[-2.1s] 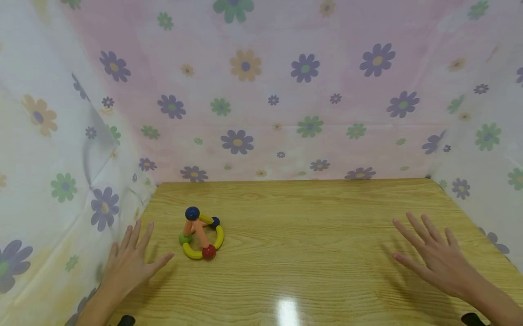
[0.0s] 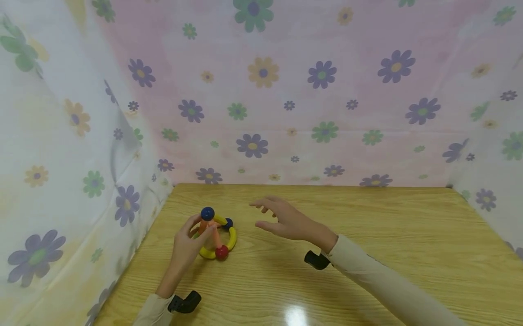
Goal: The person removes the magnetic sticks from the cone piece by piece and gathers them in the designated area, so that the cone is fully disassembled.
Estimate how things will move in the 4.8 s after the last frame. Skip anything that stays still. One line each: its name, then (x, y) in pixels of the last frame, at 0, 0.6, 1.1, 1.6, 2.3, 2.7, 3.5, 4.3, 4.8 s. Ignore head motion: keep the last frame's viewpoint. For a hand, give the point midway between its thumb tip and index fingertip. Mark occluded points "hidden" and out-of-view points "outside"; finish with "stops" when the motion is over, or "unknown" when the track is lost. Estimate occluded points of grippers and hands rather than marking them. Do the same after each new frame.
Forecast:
right hand: (256, 215) (213, 216) (210, 222) (208, 220) (212, 226) (211, 227) (209, 219) stops

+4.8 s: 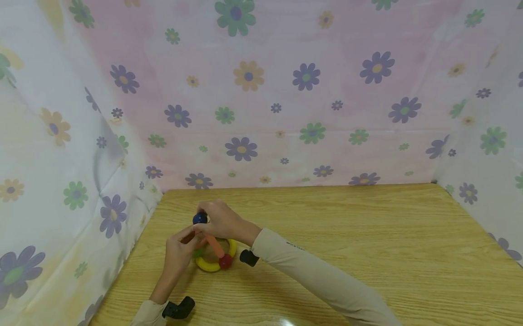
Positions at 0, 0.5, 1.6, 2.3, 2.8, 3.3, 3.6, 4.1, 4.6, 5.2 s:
dark blue magnetic ball: (200, 218) (200, 218) (210, 213) (240, 209) (258, 210) (276, 210) (285, 210) stops
right hand: (198, 224) (198, 222) (207, 220) (237, 213) (258, 212) (277, 213) (286, 212) (290, 214) (291, 214) (286, 207)

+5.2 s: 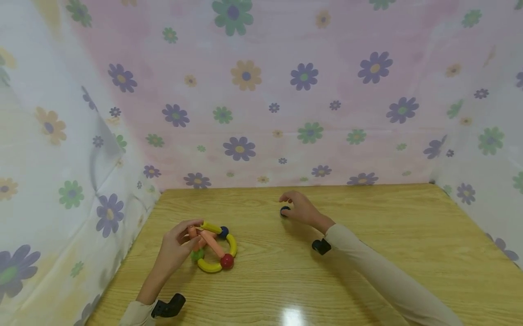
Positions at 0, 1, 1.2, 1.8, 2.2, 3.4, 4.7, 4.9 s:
straight orange magnetic stick: (212, 244) (212, 244) (211, 245) (214, 244) (217, 242) (246, 246) (251, 272) (250, 273)
straight orange magnetic stick: (195, 237) (193, 237) (193, 237) (193, 239) (193, 241) (180, 254) (182, 262) (181, 262)
left hand: (206, 230) (205, 231) (204, 231) (204, 230) (203, 231) (180, 255) (180, 265) (180, 264)
right hand: (284, 207) (212, 241) (210, 241) (209, 236) (212, 234) (250, 248) (263, 281) (262, 282)

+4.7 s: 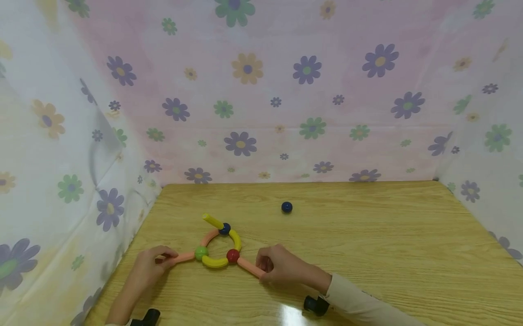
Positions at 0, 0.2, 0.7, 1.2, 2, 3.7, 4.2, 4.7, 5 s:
straight yellow magnetic stick: (213, 221) (213, 221) (213, 221) (213, 221) (222, 223) (253, 245) stops
straight orange magnetic stick: (251, 268) (250, 270) (248, 279) (248, 279) (248, 279) (224, 303) (224, 304) (226, 304) (229, 306)
straight orange magnetic stick: (181, 258) (181, 258) (178, 254) (178, 254) (178, 254) (190, 237) stops
ring of curved magnetic sticks and balls: (220, 248) (220, 248) (220, 248) (220, 248) (222, 252) (220, 259) stops
left hand: (180, 260) (181, 259) (191, 250) (225, 239) (233, 236) (247, 244) stops
right hand: (263, 277) (262, 278) (253, 272) (220, 220) (224, 218) (263, 246) stops

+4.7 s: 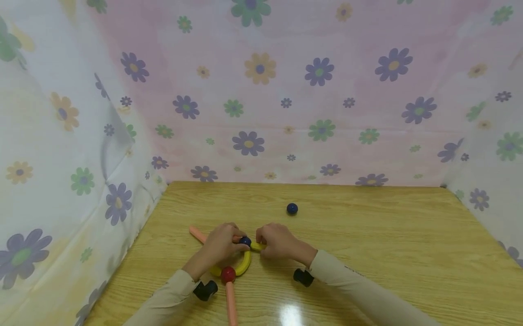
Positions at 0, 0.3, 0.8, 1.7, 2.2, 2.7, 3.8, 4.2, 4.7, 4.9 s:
straight yellow magnetic stick: (259, 247) (260, 248) (264, 248) (252, 253) (254, 252) (256, 253) (290, 234) (314, 220) (319, 211) (318, 209)
straight orange magnetic stick: (231, 303) (234, 305) (245, 314) (248, 315) (249, 311) (246, 312) (241, 307) (241, 306) (253, 304) (257, 301)
straight orange magnetic stick: (199, 235) (200, 237) (177, 268) (173, 267) (189, 252) (196, 254) (202, 242) (201, 238) (195, 244) (191, 248)
ring of curved magnetic sticks and balls: (230, 258) (231, 259) (221, 282) (219, 277) (227, 272) (229, 272) (228, 265) stops
left hand: (252, 243) (254, 244) (251, 247) (228, 260) (238, 252) (255, 256) (255, 248) (252, 245) (249, 243) (247, 243)
right hand: (265, 249) (267, 250) (273, 251) (253, 255) (257, 255) (260, 256) (292, 237) (317, 224) (322, 214) (321, 211)

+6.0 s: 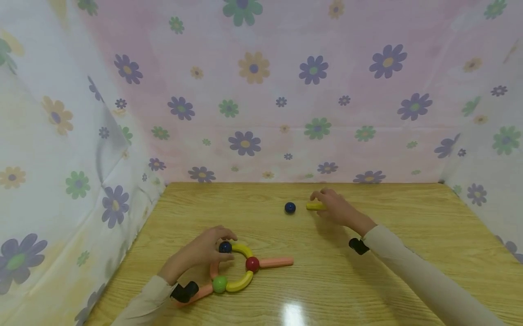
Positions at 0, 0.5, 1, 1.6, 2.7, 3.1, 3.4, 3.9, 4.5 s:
straight orange magnetic stick: (276, 263) (276, 263) (270, 263) (286, 253) (314, 216) (315, 214) (317, 215) stops
straight orange magnetic stick: (199, 292) (199, 292) (199, 292) (187, 318) (197, 313) (230, 315) (254, 311) (278, 291) (278, 286)
ring of curved magnetic sticks and balls: (233, 267) (233, 267) (234, 271) (219, 273) (217, 276) (225, 278) (229, 277) (236, 278) (237, 279)
left hand: (240, 251) (258, 266) (263, 266) (254, 264) (242, 260) (245, 255) (243, 253) (238, 255) (248, 263)
right hand: (319, 208) (286, 253) (270, 265) (288, 253) (317, 217) (320, 216) (313, 227) (291, 259) (277, 281)

